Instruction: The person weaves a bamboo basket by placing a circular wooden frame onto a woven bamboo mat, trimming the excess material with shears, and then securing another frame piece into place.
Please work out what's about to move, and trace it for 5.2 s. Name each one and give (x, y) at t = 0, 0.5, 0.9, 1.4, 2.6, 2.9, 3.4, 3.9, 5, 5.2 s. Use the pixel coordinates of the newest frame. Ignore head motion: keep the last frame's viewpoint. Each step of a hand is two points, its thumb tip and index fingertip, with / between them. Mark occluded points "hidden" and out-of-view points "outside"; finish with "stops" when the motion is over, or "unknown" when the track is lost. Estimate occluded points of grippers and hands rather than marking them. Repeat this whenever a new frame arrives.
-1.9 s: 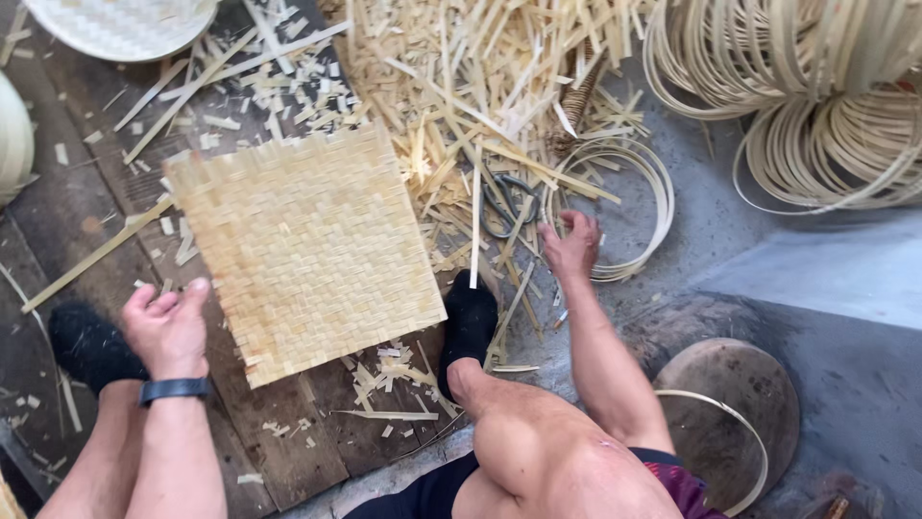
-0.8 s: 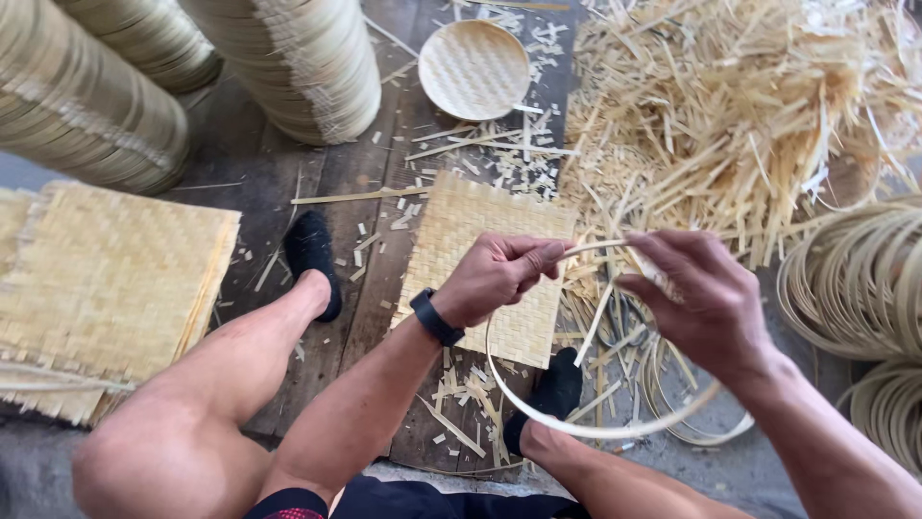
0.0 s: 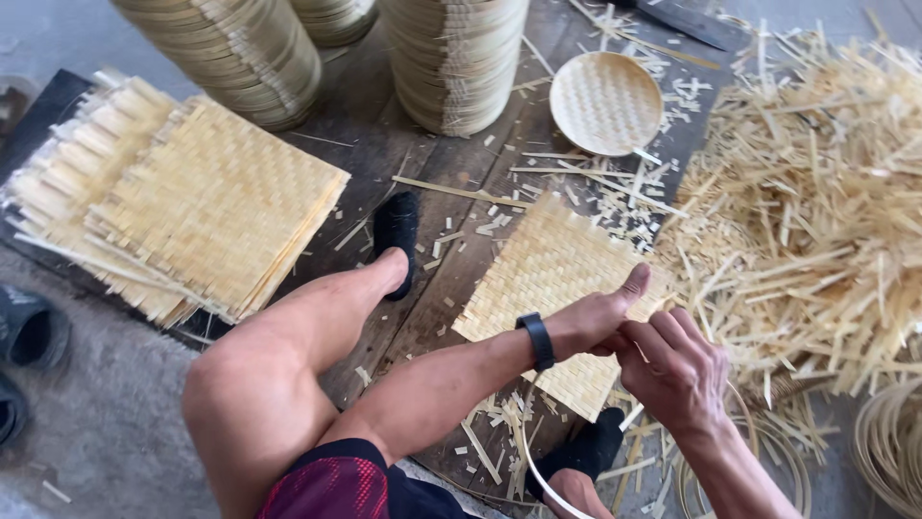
bamboo hoop: (634, 430) (599, 315) (579, 318) (566, 303) (542, 295) (541, 299) (541, 293) (551, 284) (545, 292) (546, 291)
woven bamboo mat: (562, 300) (562, 300) (562, 300) (562, 300) (562, 300) (562, 300) (562, 300) (572, 266) (572, 270) (565, 277)
left hand: (641, 265)/(609, 321) (554, 223)/(568, 230) (557, 216)/(554, 241) (540, 214)/(531, 237) (492, 265)/(486, 255) (492, 268)/(486, 258) (488, 263)/(485, 258) (546, 240)/(544, 224) (582, 237)/(582, 233) (589, 236)/(578, 242)
right hand: (630, 335)/(627, 330) (701, 292)/(684, 289) (703, 310)/(678, 331) (663, 322)/(640, 325) (605, 327)/(612, 326) (602, 327)/(610, 326) (606, 326)/(610, 325) (522, 343)/(555, 280) (507, 307)/(527, 285) (596, 247)/(605, 262)

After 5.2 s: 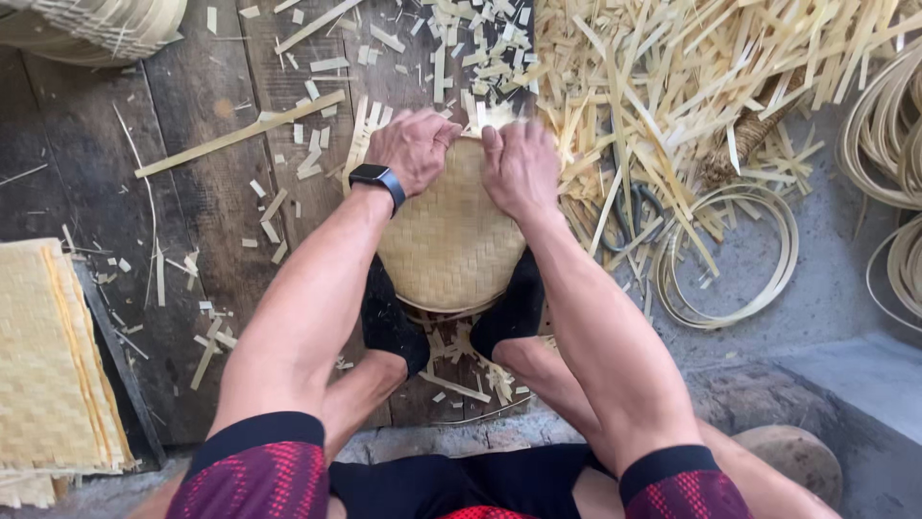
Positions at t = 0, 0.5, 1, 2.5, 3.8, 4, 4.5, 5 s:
bamboo hoop: (449, 221) (448, 224) (443, 239) (436, 247) (453, 251) (456, 253) stops
woven bamboo mat: (449, 221) (447, 225) (442, 237) (430, 244) (445, 245) (448, 248) (455, 253) (450, 256)
round wooden mold with block handle: hidden hidden hidden (436, 247) (454, 251) (456, 253) stops
metal shears: (628, 199) (628, 199) (628, 199) (628, 199) (562, 249) (547, 237) (553, 224) (552, 225)
left hand: (458, 126)/(453, 135) (458, 124)/(453, 132) (394, 146)/(383, 181) (477, 294)/(424, 195) (480, 297)/(454, 204) (477, 303)/(458, 207) (468, 316)/(479, 218) (495, 290)/(453, 209)
right hand: (473, 140)/(500, 144) (491, 136)/(495, 170) (495, 150)/(498, 190) (725, 148)/(721, 144) (566, 273)/(593, 251) (561, 261)/(579, 246) (574, 231)/(590, 230) (576, 233)/(593, 224)

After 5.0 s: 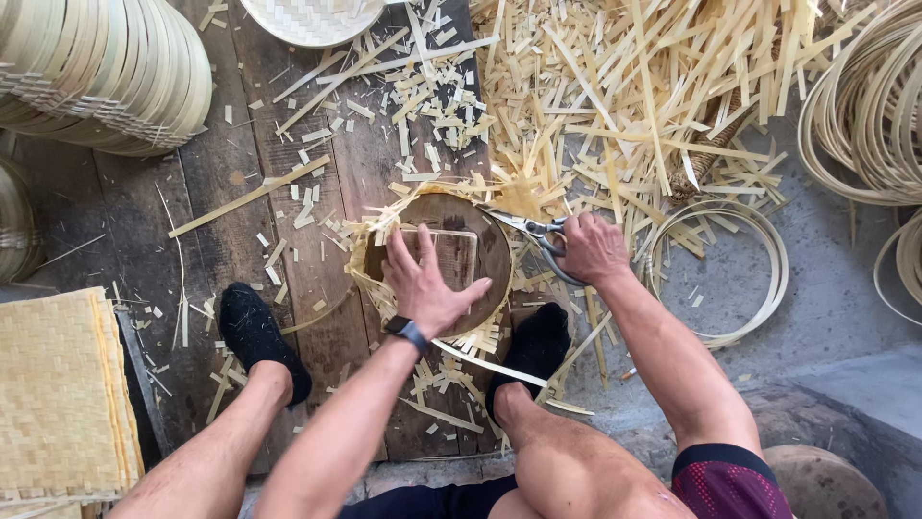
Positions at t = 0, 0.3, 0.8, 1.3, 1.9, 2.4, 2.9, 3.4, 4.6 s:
left hand: (478, 292)/(429, 218) (474, 296)/(452, 220) (455, 317)/(478, 242) (486, 296)/(431, 224) (471, 311)/(468, 237) (450, 323)/(478, 257) (485, 294)/(441, 221) (465, 320)/(470, 238) (483, 284)/(445, 216)
right hand: (558, 237)/(576, 227) (551, 235)/(566, 220) (553, 231)/(571, 219) (546, 231)/(567, 216) (552, 216)/(555, 203) (547, 226)/(553, 200) (542, 229)/(556, 212) (552, 227)/(561, 211) (543, 253)/(554, 226)

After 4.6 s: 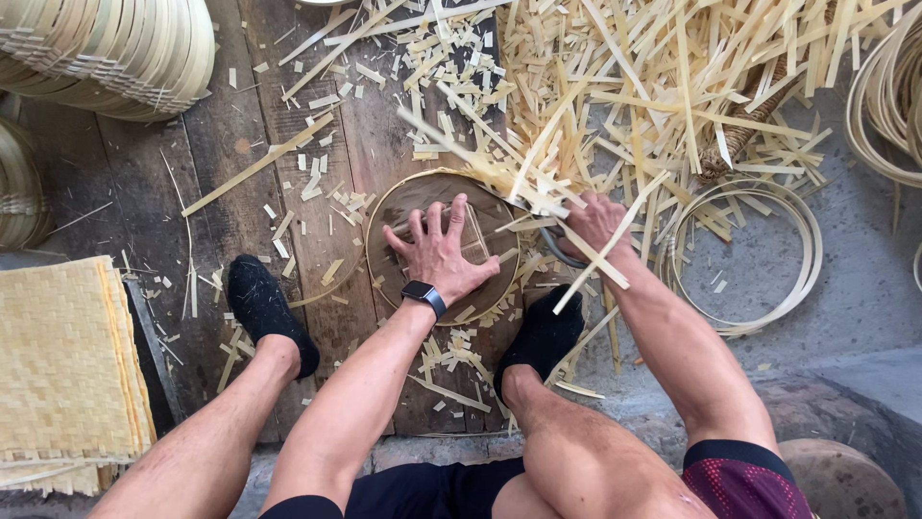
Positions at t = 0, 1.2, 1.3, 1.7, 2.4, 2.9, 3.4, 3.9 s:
bamboo hoop: (445, 247) (453, 252) (454, 249) (457, 253) (455, 259) (457, 233) (457, 227) (459, 212)
round wooden mold with block handle: (445, 247) (453, 254) (454, 251) (457, 255) (454, 261) (456, 233) (455, 229) (463, 220)
metal shears: (555, 231) (630, 167) (626, 161) stops
left hand: (497, 267)/(460, 194) (472, 212)/(456, 170) (460, 177)/(447, 163) (481, 177)/(468, 177) (395, 231)/(388, 228) (402, 267)/(406, 274) (432, 290)/(439, 287) (415, 256)/(408, 225)
right hand: (561, 236)/(575, 207) (607, 206)/(648, 188) (600, 213)/(632, 191) (523, 224)/(529, 229) (524, 258)/(526, 263) (514, 265)/(510, 271) (515, 264)/(509, 268) (455, 266)/(532, 174)

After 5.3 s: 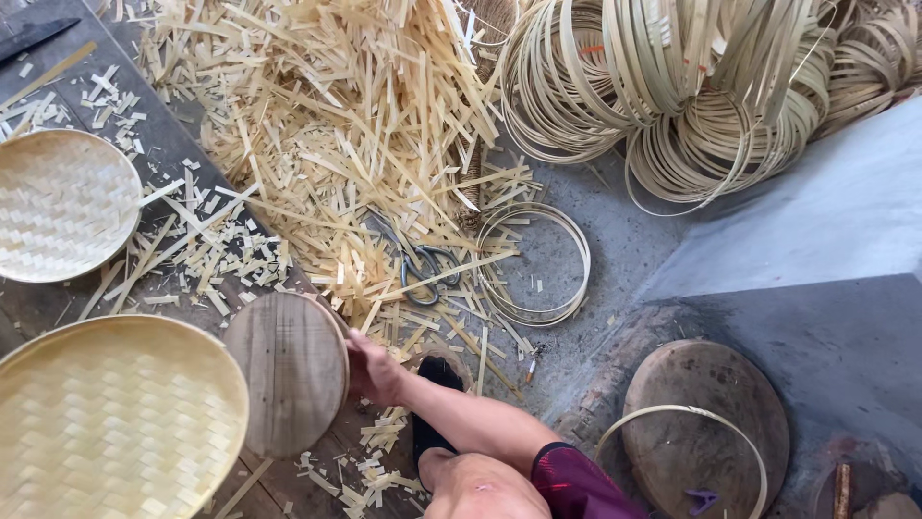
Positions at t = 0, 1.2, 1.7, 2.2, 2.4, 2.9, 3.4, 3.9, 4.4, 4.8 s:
bamboo hoop: (104, 430) (238, 344) outside outside outside hidden hidden hidden hidden hidden
woven bamboo mat: (104, 430) (238, 344) outside outside outside hidden hidden hidden hidden hidden
round wooden mold with block handle: (285, 375) (242, 412) (242, 412) (242, 412) (242, 412) (242, 412) (242, 412) (242, 412) hidden hidden
woven bamboo mat: outside outside outside outside outside outside outside outside (240, 391) (282, 368)
left hand: (19, 471)/(43, 459) (219, 435)/(223, 415) outside outside outside outside outside outside (273, 473)/(270, 442) (226, 424)/(193, 433)
right hand: (352, 331)/(329, 346) (379, 381)/(378, 378) (378, 374)/(380, 369) (376, 365)/(379, 359) (377, 365)/(380, 359) (381, 360)/(384, 354) (386, 361)/(389, 355) (395, 358)/(394, 354) (381, 328)/(359, 336) (342, 351)/(346, 337)

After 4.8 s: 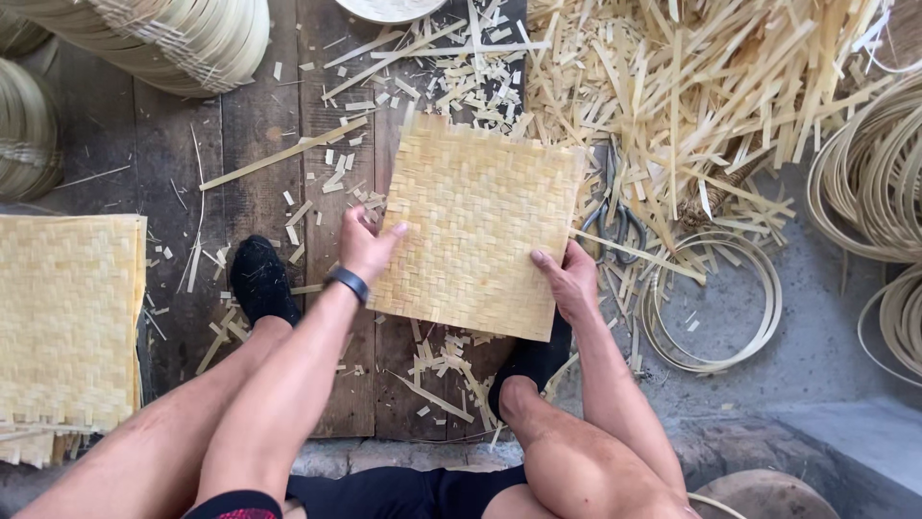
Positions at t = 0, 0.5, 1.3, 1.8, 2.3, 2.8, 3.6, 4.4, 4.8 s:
bamboo hoop: (710, 300) (710, 300) (868, 284) (586, 379) (587, 389) (476, 142) (486, 274) (473, 171) (466, 183)
left hand: (408, 235)/(381, 221) (388, 239)/(383, 237) (455, 191)/(445, 161) (521, 204)/(535, 238) (463, 162)/(463, 251) (324, 132)/(368, 150) (405, 166)/(390, 198) (349, 170)/(366, 202) (345, 180)/(367, 200)
right hand: (534, 254)/(539, 245) (526, 251)/(537, 252) (803, 312)/(800, 310) (546, 256)/(555, 240) (488, 252)/(487, 246) (653, 129)/(603, 144) (602, 176)/(617, 227) (617, 181)/(578, 206) (595, 194)/(572, 209)

